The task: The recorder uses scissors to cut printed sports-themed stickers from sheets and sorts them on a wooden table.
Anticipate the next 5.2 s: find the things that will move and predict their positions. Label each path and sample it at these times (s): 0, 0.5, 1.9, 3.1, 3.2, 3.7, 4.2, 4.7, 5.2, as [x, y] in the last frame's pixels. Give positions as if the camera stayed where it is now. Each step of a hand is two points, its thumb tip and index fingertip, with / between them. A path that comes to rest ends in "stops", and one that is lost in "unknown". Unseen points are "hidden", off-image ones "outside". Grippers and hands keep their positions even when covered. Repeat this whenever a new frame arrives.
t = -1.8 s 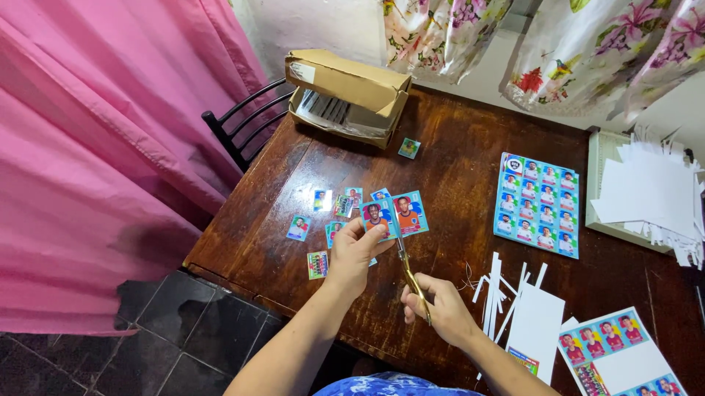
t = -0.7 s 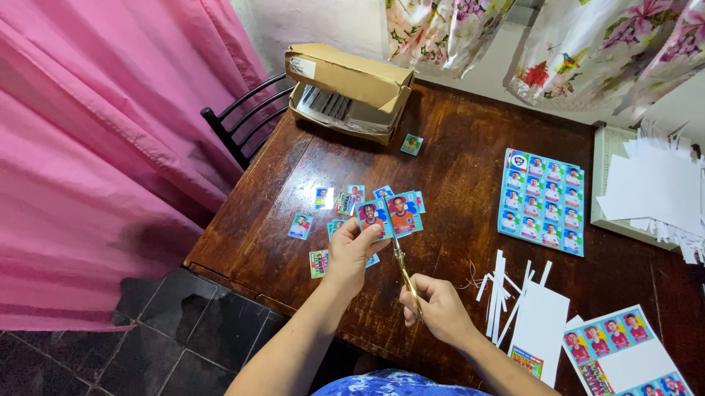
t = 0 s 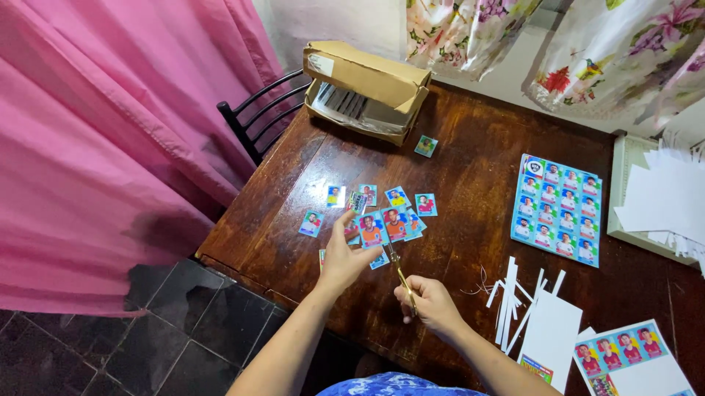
gold-handled scissors: [398, 267] [389, 269] [539, 319] [537, 312] [537, 311] [534, 313] [536, 329] [494, 348] [501, 350]
orange-jersey player sticker: [370, 229] [355, 231] [579, 265] [595, 261] [593, 261] [593, 259] [503, 250] [329, 219] [338, 217]
orange-jersey player sticker: [394, 223] [394, 223] [394, 223] [394, 223] [394, 223] [394, 223] [394, 223] [394, 223] [379, 240]
left hand: [378, 243]/[357, 215] [361, 248]/[346, 203] [528, 261]/[525, 260] [534, 258]/[529, 258] [532, 258]/[528, 257] [529, 257]/[526, 256] [475, 254]/[472, 253] [325, 219]/[322, 222] [375, 252]/[365, 224]
right hand: [397, 288]/[403, 299] [384, 286]/[395, 297] [542, 362]/[521, 361] [534, 351]/[522, 359] [531, 350]/[521, 358] [519, 347]/[517, 358] [519, 358]/[512, 366] [487, 372]/[485, 383] [493, 377]/[493, 391]

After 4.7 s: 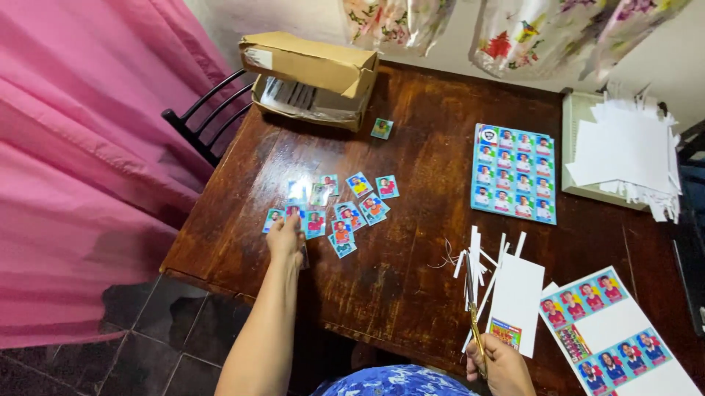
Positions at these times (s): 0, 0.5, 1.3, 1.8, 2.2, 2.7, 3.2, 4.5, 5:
gold-handled scissors: [474, 319] [482, 319] [487, 264] [505, 235] [500, 241] [508, 241] [503, 238] [458, 270] [459, 271]
orange-jersey player sticker: [342, 232] [347, 229] [411, 249] [449, 265] [451, 257] [451, 254] [432, 264] [426, 220] [427, 222]
left hand: [296, 214]/[294, 218] [350, 241]/[337, 214] [406, 252]/[404, 232] [444, 269]/[441, 241] [451, 259]/[443, 230] [451, 255]/[450, 239] [432, 265]/[430, 260] [431, 228]/[432, 222] [433, 229]/[435, 224]
right hand: [468, 343]/[469, 354] [476, 347]/[478, 359] [463, 298]/[470, 308] [466, 265]/[473, 264] [462, 273]/[467, 273] [466, 271]/[472, 270] [469, 269]/[471, 267] [461, 322]/[464, 317] [463, 319]/[470, 320]

